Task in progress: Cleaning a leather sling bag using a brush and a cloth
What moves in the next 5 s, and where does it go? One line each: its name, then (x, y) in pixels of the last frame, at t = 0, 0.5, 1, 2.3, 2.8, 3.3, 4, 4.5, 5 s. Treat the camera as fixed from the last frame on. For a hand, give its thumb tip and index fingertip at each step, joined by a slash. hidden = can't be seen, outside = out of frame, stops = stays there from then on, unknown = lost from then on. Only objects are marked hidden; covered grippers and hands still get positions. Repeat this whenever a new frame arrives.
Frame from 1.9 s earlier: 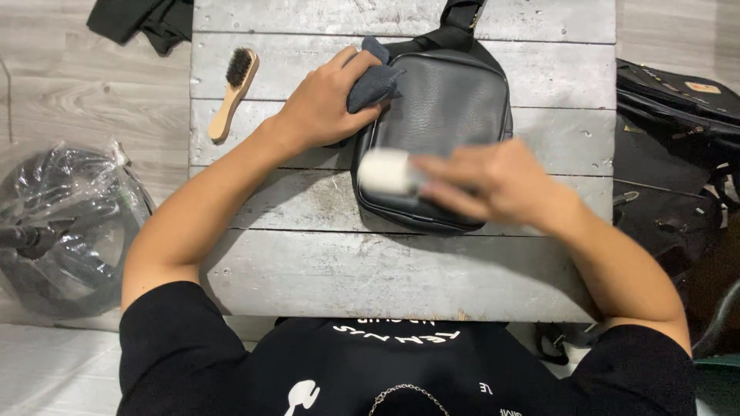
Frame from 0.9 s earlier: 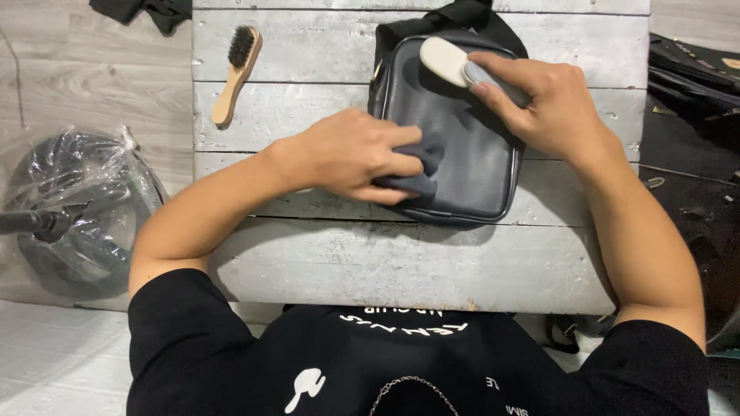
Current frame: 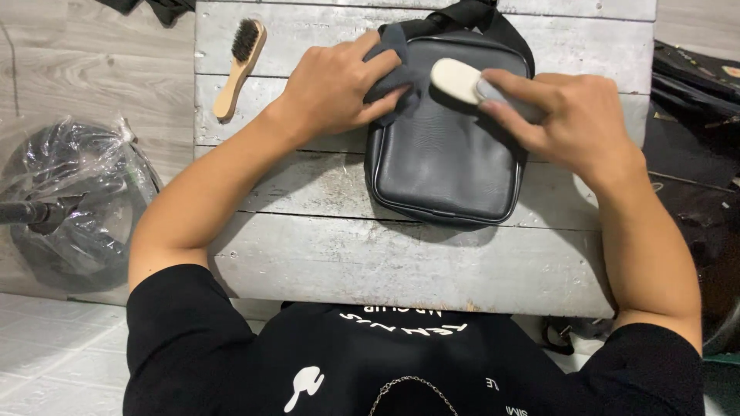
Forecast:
white and gray cleaning brush: (480, 89) (454, 133) (458, 145) (484, 65) (464, 144) (466, 114) (485, 91) (475, 69) (444, 147)
dark blue-gray cloth: (394, 74) (392, 70) (392, 69) (429, 157) (391, 73) (388, 74) (385, 69) (433, 156) (376, 55)
black leather sling bag: (449, 129) (451, 127) (451, 128) (463, 149) (463, 149) (463, 151) (462, 149) (467, 149) (459, 150)
left hand: (403, 91)/(386, 67) (403, 86)/(387, 63) (405, 85)/(387, 65) (430, 185)/(430, 153) (406, 82)/(386, 64) (403, 80)/(385, 64) (403, 77)/(385, 62) (423, 191)/(429, 161) (391, 73)/(371, 53)
right hand: (489, 104)/(488, 74) (469, 155)/(456, 118) (478, 160)/(458, 131) (495, 81)/(491, 54) (485, 160)/(468, 126) (476, 128)/(470, 98) (495, 104)/(496, 78) (484, 87)/(487, 59) (462, 168)/(451, 130)

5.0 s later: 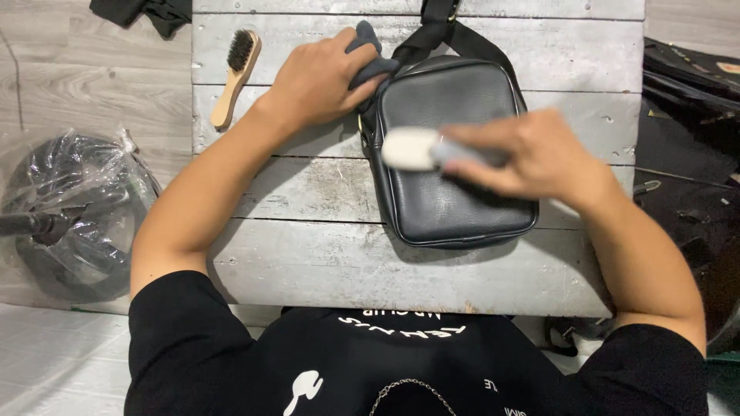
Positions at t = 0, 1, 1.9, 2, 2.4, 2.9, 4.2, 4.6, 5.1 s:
white and gray cleaning brush: (437, 150) (502, 43) (459, 81) (461, 82) (447, 138) (450, 125) (459, 97) (469, 79) (447, 127)
dark blue-gray cloth: (369, 62) (418, 173) (412, 151) (398, 100) (380, 74) (381, 75) (389, 73) (411, 103) (374, 61)
left hand: (384, 79)/(364, 60) (414, 197)/(416, 175) (406, 171)/(408, 144) (394, 119)/(394, 93) (391, 86)/(377, 69) (392, 85)/(378, 66) (404, 98)/(396, 75) (410, 119)/(403, 98) (386, 75)/(371, 58)
right hand: (455, 170)/(444, 133) (512, 63)/(510, 38) (468, 99)/(472, 71) (470, 100)/(473, 71) (465, 155)/(458, 123) (457, 145)/(454, 111) (470, 114)/(501, 100) (477, 97)/(507, 93) (460, 146)/(493, 142)

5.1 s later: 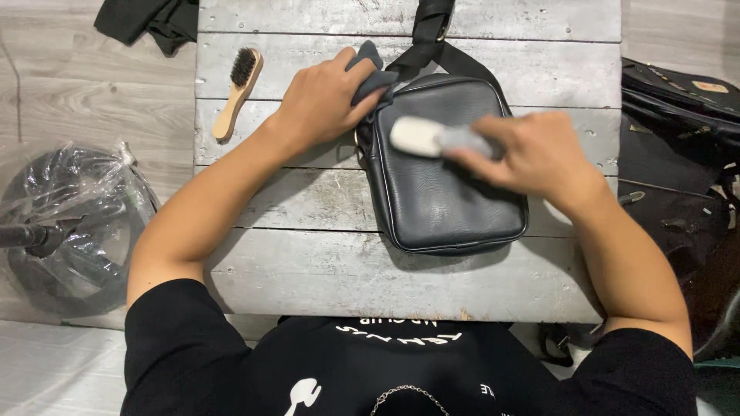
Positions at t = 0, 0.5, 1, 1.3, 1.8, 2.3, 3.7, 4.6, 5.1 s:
white and gray cleaning brush: (441, 140) (448, 127) (444, 150) (447, 104) (453, 96) (429, 160) (461, 88) (455, 91) (455, 91)
dark blue-gray cloth: (371, 79) (371, 78) (388, 82) (416, 148) (386, 86) (376, 88) (421, 154) (401, 115) (397, 115)
left hand: (383, 92)/(368, 76) (384, 92)/(367, 77) (388, 107)/(386, 80) (409, 174)/(418, 154) (396, 108)/(379, 88) (389, 99)/(373, 81) (420, 176)/(417, 161) (405, 139)/(396, 114) (408, 135)/(400, 111)
right hand: (453, 157)/(484, 154) (455, 146)/(484, 136) (462, 170)/(475, 152) (457, 121)/(482, 117) (466, 114)/(484, 116) (446, 176)/(463, 159) (472, 102)/(498, 119) (468, 106)/(487, 116) (465, 108)/(489, 119)

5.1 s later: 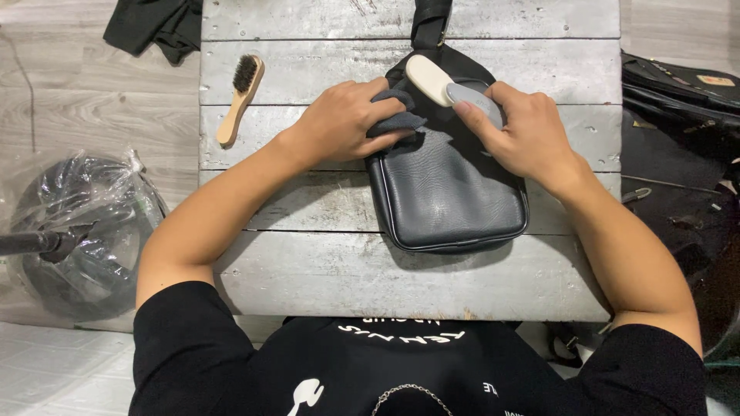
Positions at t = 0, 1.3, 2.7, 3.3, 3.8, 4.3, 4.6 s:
white and gray cleaning brush: (452, 91) (431, 144) (432, 148) (437, 139) (456, 159) (456, 94) (453, 122)
dark blue-gray cloth: (395, 116) (383, 94) (386, 96) (385, 96) (394, 100) (366, 91) (353, 96)
left hand: (407, 135)/(398, 112) (398, 116)/(383, 96) (399, 116)/(384, 96) (400, 117)/(385, 97) (400, 125)/(393, 101) (378, 106)/(357, 88) (386, 121)/(343, 105)
right hand: (463, 107)/(487, 118) (445, 155)/(441, 120) (446, 160)/(442, 132) (445, 152)/(462, 132) (475, 171)/(459, 141) (470, 108)/(477, 101) (457, 138)/(484, 131)

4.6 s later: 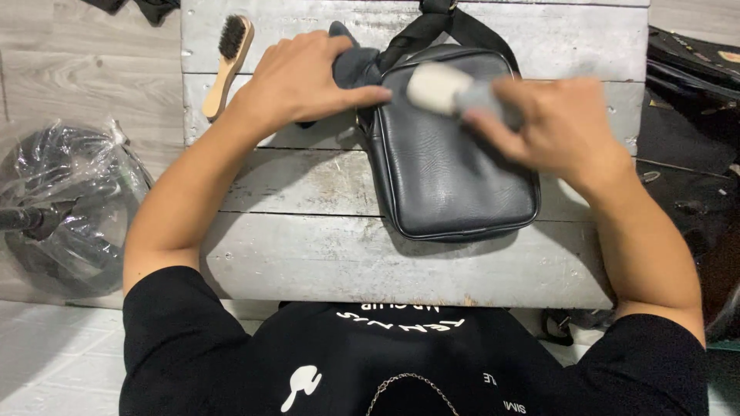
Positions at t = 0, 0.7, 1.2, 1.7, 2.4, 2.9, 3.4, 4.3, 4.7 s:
white and gray cleaning brush: (465, 97) (474, 55) (492, 48) (449, 164) (500, 25) (479, 69) (463, 126) (464, 94) (474, 66)
dark blue-gray cloth: (354, 65) (364, 59) (412, 139) (372, 58) (434, 182) (387, 78) (362, 45) (370, 30) (372, 33)
black leather sling bag: (454, 143) (448, 142) (419, 144) (411, 141) (419, 143) (416, 141) stops
left hand: (391, 95)/(342, 75) (361, 87)/(363, 53) (421, 188)/(410, 144) (387, 70)/(365, 50) (425, 217)/(421, 185) (402, 88)/(389, 72) (379, 51)/(356, 38) (385, 27)/(373, 19) (387, 30)/(371, 24)
right hand: (468, 116)/(498, 108) (483, 71)/(502, 83) (506, 63)/(512, 85) (469, 173)/(471, 163) (512, 34)/(516, 58) (492, 81)/(505, 76) (479, 139)/(488, 123) (474, 107)/(502, 104) (478, 83)/(519, 78)

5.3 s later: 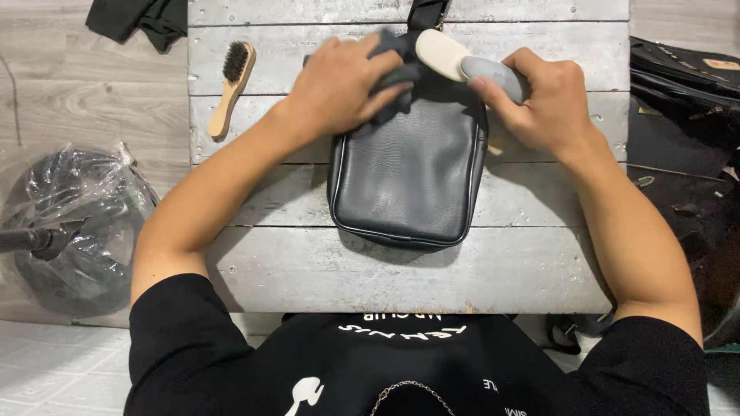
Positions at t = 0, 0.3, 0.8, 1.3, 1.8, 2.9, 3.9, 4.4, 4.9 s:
white and gray cleaning brush: (467, 67) (471, 81) (447, 146) (450, 103) (432, 158) (469, 87) (431, 169) (438, 132) (513, 36)
dark blue-gray cloth: (391, 76) (374, 60) (363, 57) (360, 55) (361, 55) (386, 102) (358, 61) (355, 58) (421, 172)
left hand: (408, 87)/(391, 68) (386, 71)/(372, 46) (377, 58)/(359, 46) (376, 57)/(357, 46) (375, 59)/(356, 44) (388, 129)/(393, 104) (372, 66)/(356, 53) (372, 65)/(355, 53) (415, 194)/(417, 168)
right hand: (477, 84)/(503, 81) (484, 94)/(512, 95) (465, 161)/(469, 145) (462, 118)/(496, 109) (451, 174)/(467, 158) (478, 108)/(503, 97) (449, 183)/(472, 171) (453, 149)/(483, 140) (527, 51)/(537, 82)

